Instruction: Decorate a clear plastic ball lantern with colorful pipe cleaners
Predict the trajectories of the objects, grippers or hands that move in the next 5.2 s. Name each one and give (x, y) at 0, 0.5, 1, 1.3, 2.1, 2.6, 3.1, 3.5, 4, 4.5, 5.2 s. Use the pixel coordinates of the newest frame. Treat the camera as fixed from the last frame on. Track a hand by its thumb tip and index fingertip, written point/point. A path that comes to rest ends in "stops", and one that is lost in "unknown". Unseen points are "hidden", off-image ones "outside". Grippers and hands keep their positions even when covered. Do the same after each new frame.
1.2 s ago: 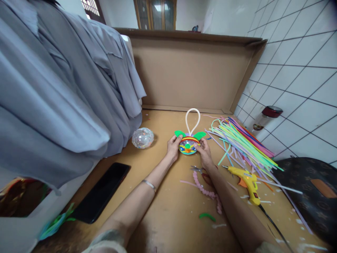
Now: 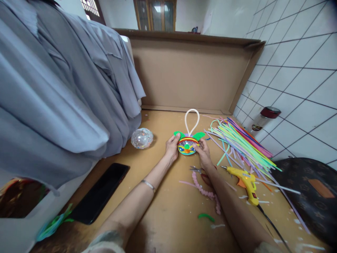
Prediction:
left hand: (181, 134)/(180, 136) (181, 134)/(181, 136) (183, 136)/(181, 137) (181, 136)/(180, 136) (180, 145)/(179, 140) (182, 144)/(181, 138) (181, 143)/(180, 138) (183, 144)/(180, 138) (184, 144)/(180, 135) stops
right hand: (193, 144)/(196, 140) (193, 144)/(196, 140) (192, 144)/(196, 140) (193, 144)/(197, 140) (196, 144)/(198, 140) (197, 143)/(198, 139) (198, 142)/(199, 138) (197, 142)/(199, 137) (196, 143)/(199, 137) (197, 142)/(199, 138) (199, 141)/(196, 140)

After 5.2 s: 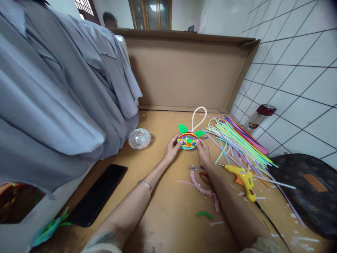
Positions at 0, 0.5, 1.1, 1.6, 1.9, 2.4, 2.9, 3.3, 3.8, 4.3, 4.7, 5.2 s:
long coiled pink pipe cleaner: (199, 188) (199, 188) (199, 188) (199, 188) (199, 188) (203, 184) (199, 189) (194, 181) (191, 178) stops
left hand: (183, 141)/(181, 134) (182, 141)/(180, 134) (184, 141)/(180, 134) (183, 142)/(180, 137) (201, 175)/(202, 173) (203, 185)/(201, 186) (206, 194)/(206, 196) (194, 165)/(192, 164) (186, 143)/(181, 135) (185, 145)/(181, 137) stops

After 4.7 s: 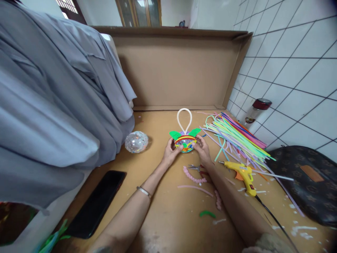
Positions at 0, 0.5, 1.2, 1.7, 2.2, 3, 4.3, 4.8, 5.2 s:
long coiled pink pipe cleaner: (192, 179) (192, 179) (192, 179) (192, 179) (187, 176) (182, 159) (185, 160) stops
left hand: (183, 146)/(179, 137) (183, 147)/(178, 136) (171, 145)/(168, 137) (172, 149)/(169, 142) (170, 155)/(169, 150) (172, 155)/(178, 152) (180, 157)/(182, 161) (186, 161)/(187, 160) (182, 158)/(184, 159)
right hand: (192, 143)/(195, 136) (196, 140)/(196, 136) (205, 137)/(206, 134) (200, 177)/(196, 176) (193, 177)/(190, 177) (188, 161)/(187, 166) (189, 160)/(188, 163) (189, 160)/(187, 164) (191, 159)/(188, 161)

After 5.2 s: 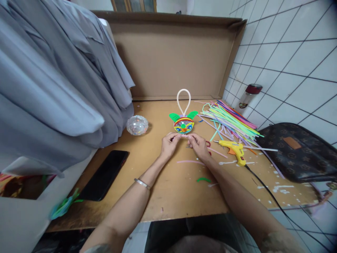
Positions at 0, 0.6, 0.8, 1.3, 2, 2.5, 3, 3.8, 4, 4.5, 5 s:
long coiled pink pipe cleaner: (184, 136) (184, 133) (185, 133) (184, 133) (184, 132) (184, 132) (185, 133) (183, 119) stops
left hand: (180, 135)/(182, 137) (180, 134)/(180, 135) (181, 135)/(182, 135) (182, 134)/(182, 138) (181, 134)/(181, 135) (179, 133)/(179, 133) (181, 136)/(180, 136) (176, 122)/(175, 121) (177, 123)/(176, 122) stops
right hand: (189, 136)/(186, 139) (191, 135)/(188, 137) (192, 134)/(189, 137) (190, 135)/(187, 137) (190, 136)/(187, 139) (192, 134)/(189, 135) (192, 134)/(190, 134) (190, 120)/(190, 123) stops

